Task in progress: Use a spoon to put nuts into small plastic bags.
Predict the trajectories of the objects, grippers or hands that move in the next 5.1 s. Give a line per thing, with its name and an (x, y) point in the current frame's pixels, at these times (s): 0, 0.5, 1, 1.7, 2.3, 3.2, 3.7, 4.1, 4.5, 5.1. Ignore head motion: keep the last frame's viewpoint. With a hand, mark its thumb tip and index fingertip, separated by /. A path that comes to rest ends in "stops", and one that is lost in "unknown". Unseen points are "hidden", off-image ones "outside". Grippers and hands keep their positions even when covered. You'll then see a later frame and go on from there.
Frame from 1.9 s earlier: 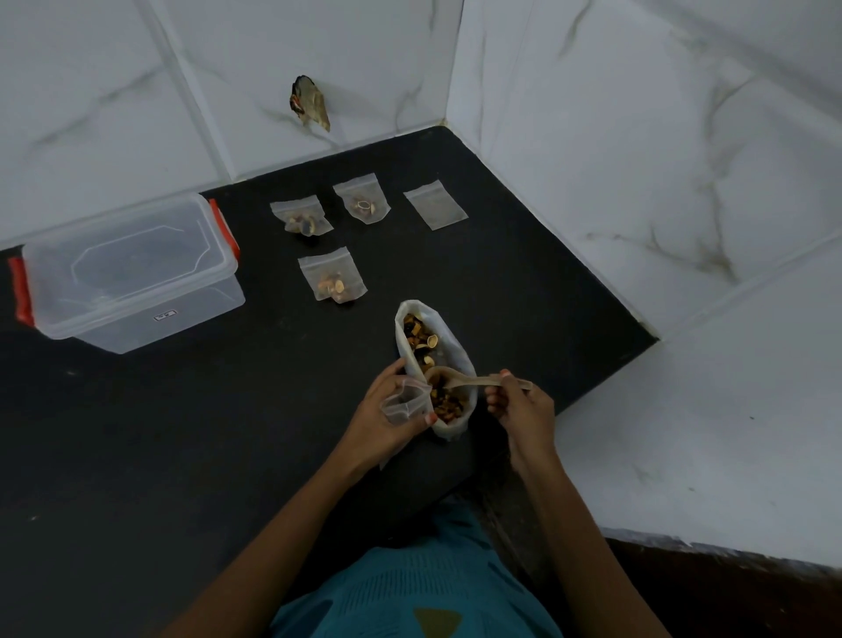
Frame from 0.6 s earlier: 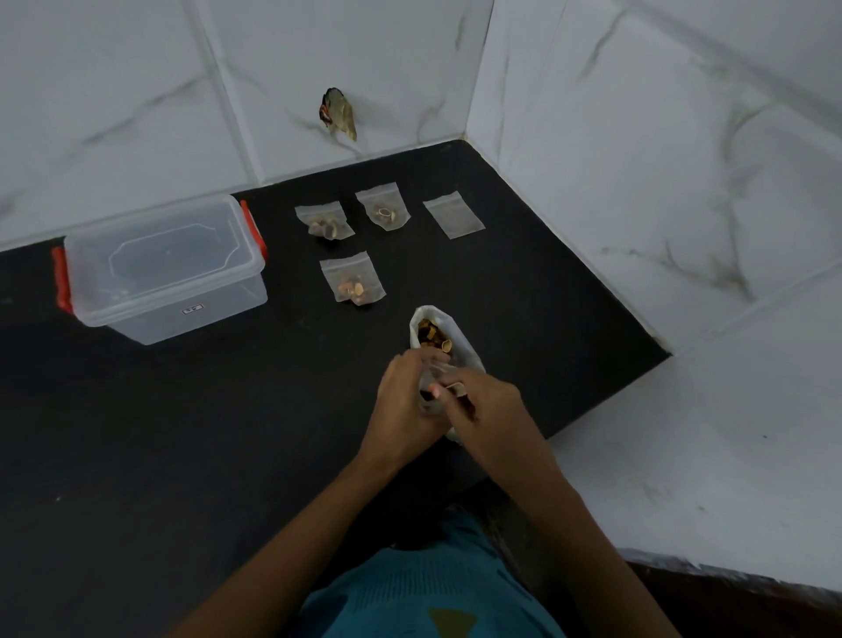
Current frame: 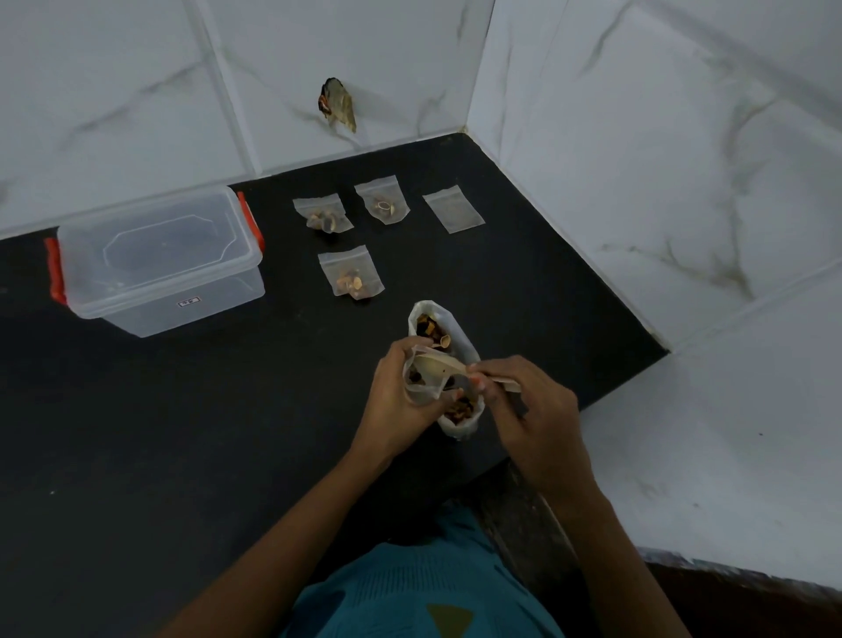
wooden spoon: (463, 370) (481, 383) (479, 383) (481, 384) (494, 391) (496, 386) (491, 384) (496, 385) (503, 383) (496, 376)
small clear zip bag: (428, 379) (408, 398) (419, 405) (424, 405) (420, 405) (421, 409) (422, 409) (422, 408) (416, 403) (422, 409)
left hand: (467, 390)/(439, 342) (438, 412)/(424, 379) (448, 418)/(437, 385) (448, 418)/(440, 383) (446, 420)/(439, 385) (448, 422)/(442, 384) (453, 424)/(441, 383) (448, 422)/(440, 381) (444, 420)/(434, 379) (452, 425)/(442, 385)
right hand: (479, 372)/(467, 363) (496, 385)/(487, 382) (492, 380)/(484, 382) (498, 374)/(485, 383) (526, 382)/(512, 386) (520, 363)/(510, 375) (506, 367)/(498, 380) (525, 376)/(510, 379) (534, 373)/(518, 375) (510, 353)/(504, 366)

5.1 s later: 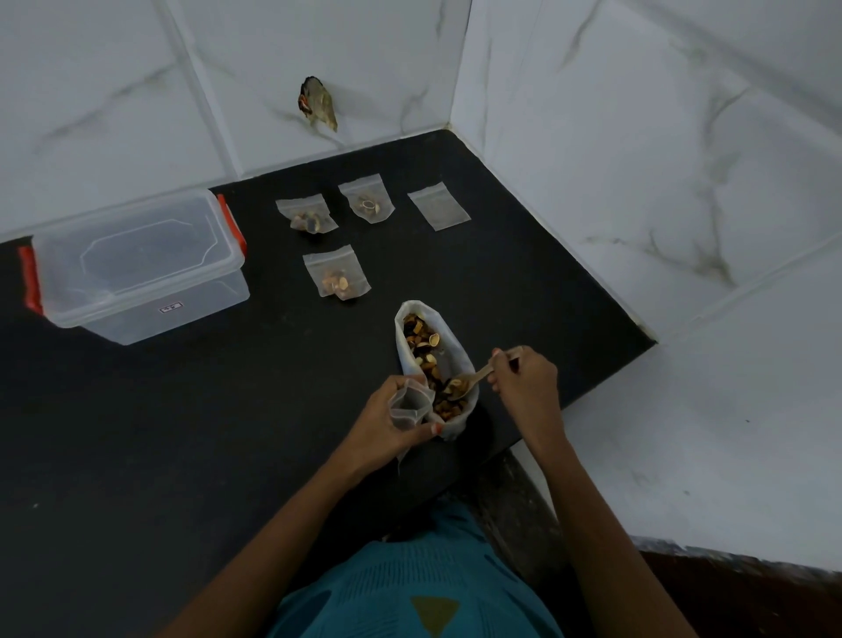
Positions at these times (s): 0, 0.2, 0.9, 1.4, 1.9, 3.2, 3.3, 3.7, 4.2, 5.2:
wooden spoon: (484, 372) (488, 372) (494, 356) (444, 374) (470, 359) (474, 365) (468, 364) (469, 377) (465, 380) (477, 389)
small clear zip bag: (410, 408) (410, 407) (413, 396) (420, 372) (414, 370) (401, 396) stops
left hand: (440, 423)/(430, 383) (443, 423)/(431, 384) (442, 412)/(427, 373) (466, 385)/(441, 350) (446, 379)/(425, 341) (426, 403)/(415, 376) (427, 403)/(417, 377) (428, 403)/(418, 379) (431, 403)/(423, 379) (434, 406)/(427, 381)
right hand: (497, 348)/(492, 362) (504, 348)/(495, 362) (530, 337)/(512, 343) (442, 377)/(434, 364) (501, 356)/(484, 352) (485, 367)/(479, 364) (475, 367)/(468, 367) (477, 379)/(471, 376) (480, 373)/(469, 377) (502, 380)/(486, 384)

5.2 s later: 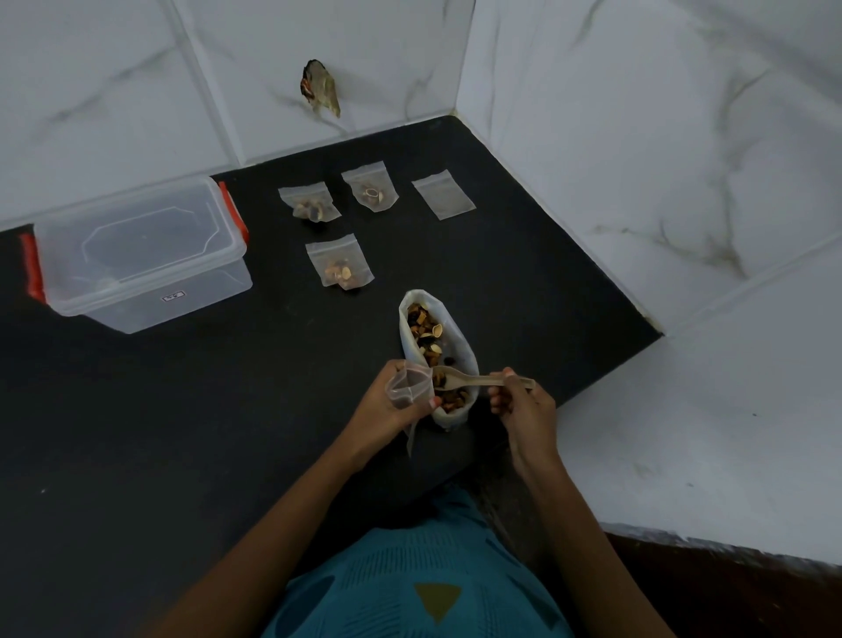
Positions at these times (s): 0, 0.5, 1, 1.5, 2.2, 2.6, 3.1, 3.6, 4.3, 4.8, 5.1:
wooden spoon: (480, 380) (498, 367) (472, 352) (467, 343) (467, 370) (457, 391) stops
small clear zip bag: (409, 389) (401, 385) (417, 363) (412, 349) (378, 352) (381, 358) (404, 366) (400, 368) (414, 355) (417, 352) (412, 346)
left hand: (436, 397)/(430, 372) (431, 399)/(417, 364) (450, 375)/(429, 341) (451, 358)/(426, 321) (416, 362)/(392, 326) (418, 372)/(395, 334) (444, 387)/(416, 338) (388, 323)/(404, 317) (385, 309)/(401, 300) (421, 324)/(417, 307) (416, 317)/(419, 307)
right hand: (506, 371)/(489, 376) (535, 362)/(517, 360) (489, 348)/(470, 347) (490, 350)/(476, 334) (478, 394)/(471, 373) (452, 428)/(452, 399) (405, 387)/(405, 360) (412, 362)/(423, 348) (436, 320)/(439, 304) (446, 321)/(441, 313) (440, 322)/(429, 310)

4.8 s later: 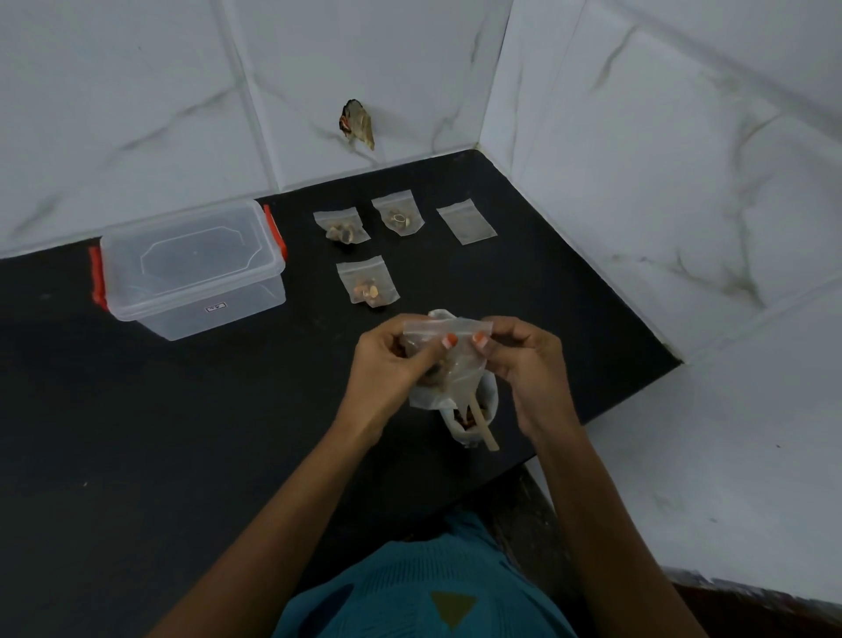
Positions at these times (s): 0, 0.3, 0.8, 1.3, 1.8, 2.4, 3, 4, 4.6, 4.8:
small clear zip bag: (446, 363) (441, 357) (451, 361) (456, 369) (450, 342) (448, 269) (430, 263) stops
small clear zip bag: (466, 222) (466, 222) (466, 222) (466, 222) (466, 222) (466, 222) (466, 222) (471, 208) (429, 304) (411, 359)
left hand: (450, 337)/(447, 321) (446, 330)/(449, 321) (439, 330)/(447, 323) (448, 335)/(462, 326) (422, 311)/(443, 303) (419, 251)/(424, 247) (403, 243)/(399, 233) (453, 193)/(450, 190) (420, 271)/(412, 256) (409, 320)/(406, 303)
right hand: (472, 337)/(468, 328) (467, 337)/(457, 325) (471, 331)/(461, 324) (461, 333)/(455, 331) (475, 311)/(462, 307) (461, 253)/(454, 241) (450, 240)/(451, 235) (485, 200)/(486, 189) (463, 266)/(470, 251) (441, 327)/(432, 320)

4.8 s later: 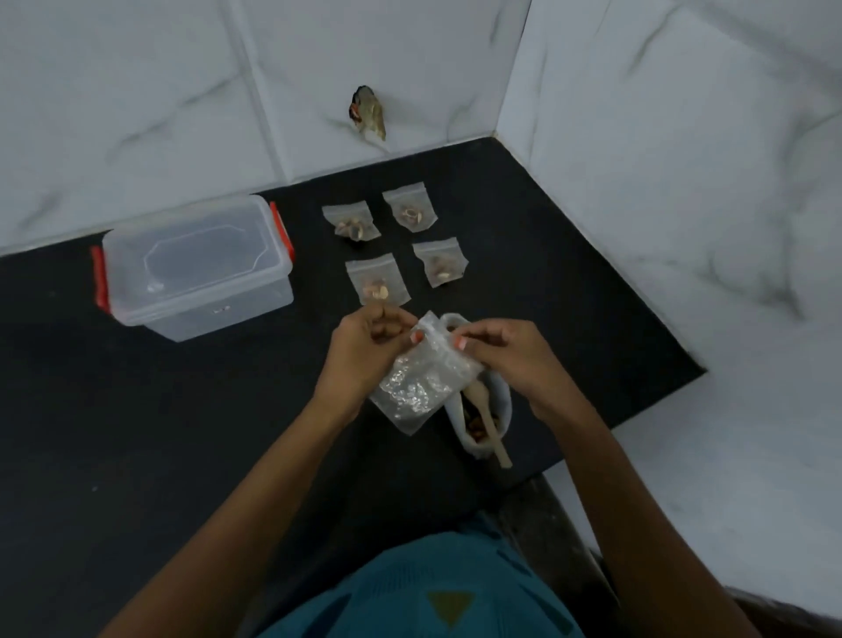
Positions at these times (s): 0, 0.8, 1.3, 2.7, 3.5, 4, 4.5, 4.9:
wooden spoon: (488, 422) hidden hidden (487, 414) (505, 381) (498, 422) (503, 413) (502, 407)
small clear zip bag: (422, 374) (424, 420) (419, 427) (421, 396) (443, 398) (439, 403) stops
left hand: (421, 331)/(419, 315) (412, 405)/(412, 395) (406, 410)/(403, 399) (457, 416)/(432, 363) (462, 408)/(443, 381) stops
right hand: (455, 341)/(445, 333) (416, 407)/(410, 398) (449, 390)/(447, 380) (484, 404)/(484, 389) (520, 389)/(512, 379) (497, 424)/(495, 427) (510, 410)/(503, 411) (505, 414)/(502, 418)

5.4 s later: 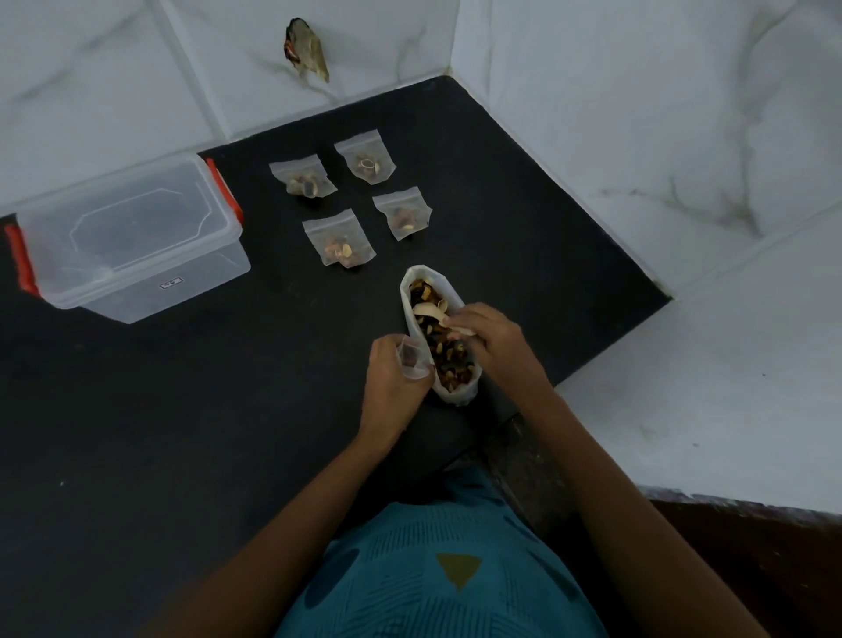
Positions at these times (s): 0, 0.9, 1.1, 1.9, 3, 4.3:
wooden spoon: (447, 321) (483, 339) (483, 343) (487, 341) (466, 337) (480, 350)
small clear zip bag: (413, 358) (415, 358) (416, 357) (417, 357) (432, 343) (414, 357)
left hand: (430, 360)/(412, 340) (434, 363)/(416, 340) (436, 363)/(418, 340) (438, 365)/(421, 340) (456, 353)/(430, 319) (437, 365)/(419, 339)
right hand: (457, 331)/(447, 325) (494, 337)/(488, 332) (499, 334)/(488, 343) (502, 333)/(489, 337) (480, 322)/(470, 328) (483, 353)/(478, 355)

